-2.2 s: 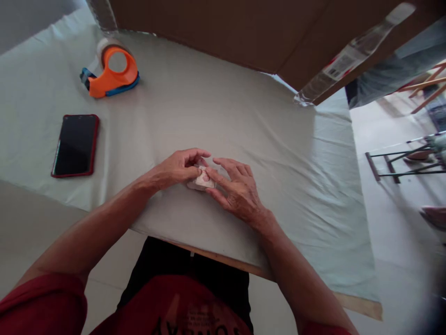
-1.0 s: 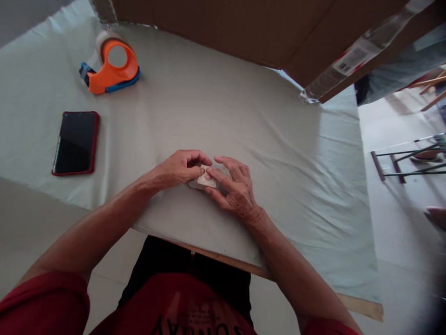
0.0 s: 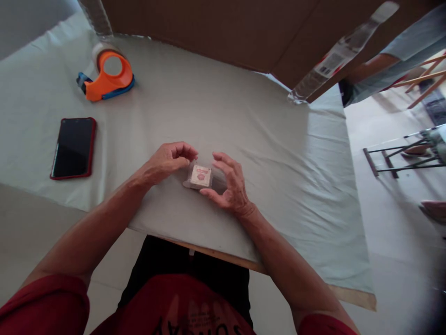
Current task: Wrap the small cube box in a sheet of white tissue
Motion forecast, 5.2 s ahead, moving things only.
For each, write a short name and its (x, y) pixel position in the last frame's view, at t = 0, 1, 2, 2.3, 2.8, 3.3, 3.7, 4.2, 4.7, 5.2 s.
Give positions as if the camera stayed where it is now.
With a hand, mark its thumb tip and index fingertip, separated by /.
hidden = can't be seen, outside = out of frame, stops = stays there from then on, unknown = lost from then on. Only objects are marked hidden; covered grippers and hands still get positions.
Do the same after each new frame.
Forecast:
small cream cube box with red logo: (201, 176) (205, 171) (206, 171) (206, 171) (206, 171) (206, 170) (207, 171) (205, 170) (204, 173) (195, 189)
white tissue sheet: (199, 178) (205, 173) (205, 174) (205, 174) (205, 174) (207, 172) (207, 172) (205, 171) (208, 166) (207, 170)
left hand: (190, 163)/(196, 157) (196, 167)/(200, 149) (185, 151)/(188, 151) (182, 148)/(189, 147) (196, 168)/(200, 150) (200, 181)/(206, 149) (198, 180)/(206, 147) (199, 180)/(207, 146) (205, 184)/(209, 140) (202, 160)/(199, 163)
right hand: (200, 191)/(207, 162) (201, 186)/(213, 151) (225, 165)/(222, 163) (223, 166)/(221, 163) (221, 166)/(221, 164) (207, 165)/(205, 165) (214, 157)/(211, 160) (209, 158)/(208, 164) (226, 141)/(224, 147) (242, 130)/(236, 135)

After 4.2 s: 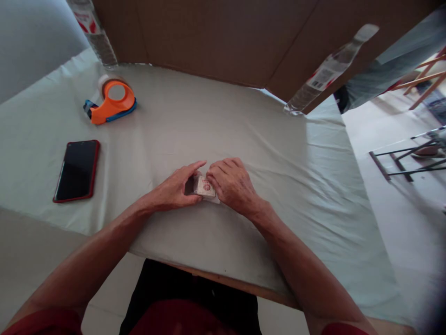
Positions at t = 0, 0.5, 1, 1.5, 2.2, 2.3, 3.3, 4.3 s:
small cream cube box with red logo: (205, 187) (204, 191) (195, 208) (193, 202) (199, 194) (198, 193) (208, 177) (208, 177)
white tissue sheet: (205, 188) (208, 184) (206, 189) (204, 184) (209, 173) (209, 173) (209, 158) (205, 179)
left hand: (199, 198)/(206, 162) (205, 203)/(207, 157) (201, 178)/(198, 181) (200, 173)/(194, 174) (200, 181)/(192, 174) (199, 181)/(193, 176) (179, 171)/(179, 156) (196, 186)/(199, 161)
right hand: (208, 176)/(207, 181) (224, 159)/(222, 164) (238, 149)/(233, 153) (200, 176)/(212, 187) (221, 157)/(219, 167) (220, 157)/(218, 168) (230, 162)/(237, 143) (216, 188)/(213, 176)

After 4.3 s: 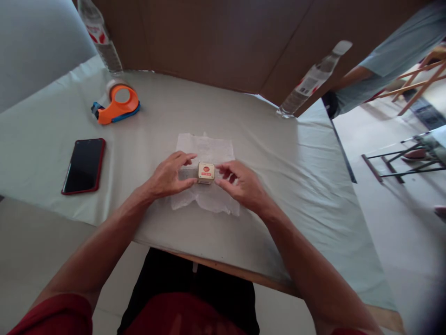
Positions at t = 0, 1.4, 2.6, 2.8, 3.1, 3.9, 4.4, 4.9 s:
small cream cube box with red logo: (206, 172) (264, 183) (204, 177) (203, 176) (203, 176) (204, 175) (204, 175) (203, 179)
white tissue sheet: (206, 174) (206, 174) (206, 174) (206, 174) (206, 174) (205, 163) (205, 161) (207, 166)
left hand: (195, 180)/(198, 158) (196, 205)/(203, 164) (193, 197)/(202, 160) (193, 197)/(202, 161) (193, 197)/(202, 163) (198, 189)/(198, 175) (199, 174)/(193, 178) (198, 174)/(191, 179)
right hand: (214, 181)/(211, 171) (219, 176)/(221, 166) (206, 187)/(203, 166) (203, 186)/(202, 166) (204, 187)/(202, 164) (213, 179)/(212, 183) (211, 173)/(213, 178) (211, 173)/(212, 177)

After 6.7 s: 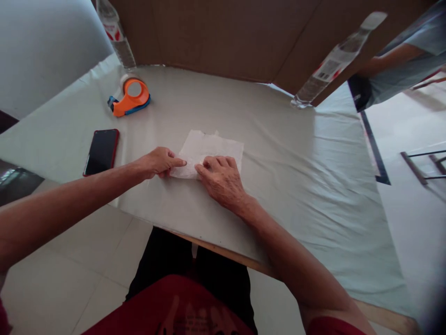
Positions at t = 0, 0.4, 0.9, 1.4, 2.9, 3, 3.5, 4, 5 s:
white tissue sheet: (209, 154) (212, 153) (213, 152) (220, 152) (221, 160) (221, 160) (218, 157) (209, 153) (210, 159)
left hand: (186, 163)/(177, 164) (192, 166)/(182, 164) (193, 167)/(189, 165) (201, 162)/(200, 162) (201, 171)/(210, 165) (202, 171)/(210, 165) (208, 173)/(213, 170) (207, 173)/(213, 173) (209, 171)/(209, 150)
right hand: (201, 171)/(199, 171) (203, 172)/(197, 170) (201, 173)/(198, 171) (201, 175)/(199, 159) (231, 175)/(243, 164) (229, 171)/(243, 159) (223, 167)/(233, 148) (214, 166)/(218, 151) (224, 164)/(223, 146)

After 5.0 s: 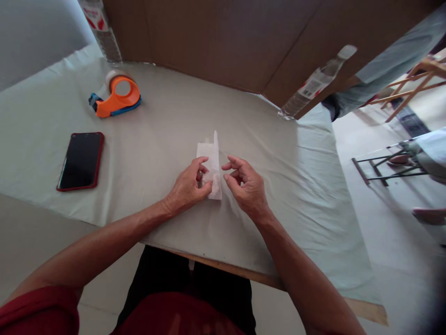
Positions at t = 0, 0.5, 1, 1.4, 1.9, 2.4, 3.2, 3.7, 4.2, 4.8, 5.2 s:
white tissue sheet: (210, 169) (208, 167) (209, 168) (211, 166) (210, 173) (209, 192) (208, 180) (207, 181) (207, 184) stops
left hand: (209, 182)/(208, 160) (207, 181)/(215, 177) (207, 181)/(215, 178) (207, 180)/(212, 176) (206, 179)/(198, 153) (202, 186)/(202, 180) (207, 176)/(199, 178) (208, 185)/(203, 161) (209, 189)/(204, 157) (209, 191)/(207, 160) (208, 187)/(201, 154)
right hand: (225, 175)/(224, 157) (219, 170)/(213, 157) (206, 155)/(210, 155) (209, 151)/(210, 150) (210, 169)/(214, 169) (215, 199)/(207, 194) (207, 188)/(207, 168) (208, 183)/(211, 162) (215, 182)/(213, 173) (218, 180)/(214, 164) (210, 183)/(215, 161)

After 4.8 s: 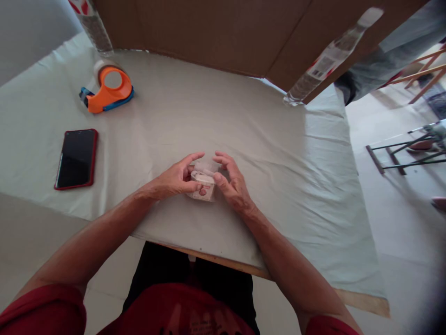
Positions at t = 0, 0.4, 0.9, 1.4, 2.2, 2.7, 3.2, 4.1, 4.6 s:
left hand: (205, 187)/(204, 154) (204, 182)/(198, 148) (204, 178)/(200, 149) (204, 179)/(204, 151) (204, 174)/(206, 160) (198, 176)/(206, 158) (199, 178)/(206, 160) (187, 159)/(189, 154) (196, 179)/(201, 158)
right hand: (214, 176)/(211, 158) (206, 179)/(213, 155) (207, 172)/(207, 159) (208, 164)/(206, 172) (201, 187)/(199, 173) (200, 185)/(198, 175) (199, 188)/(198, 176) (222, 168)/(218, 161) (208, 179)/(209, 168)

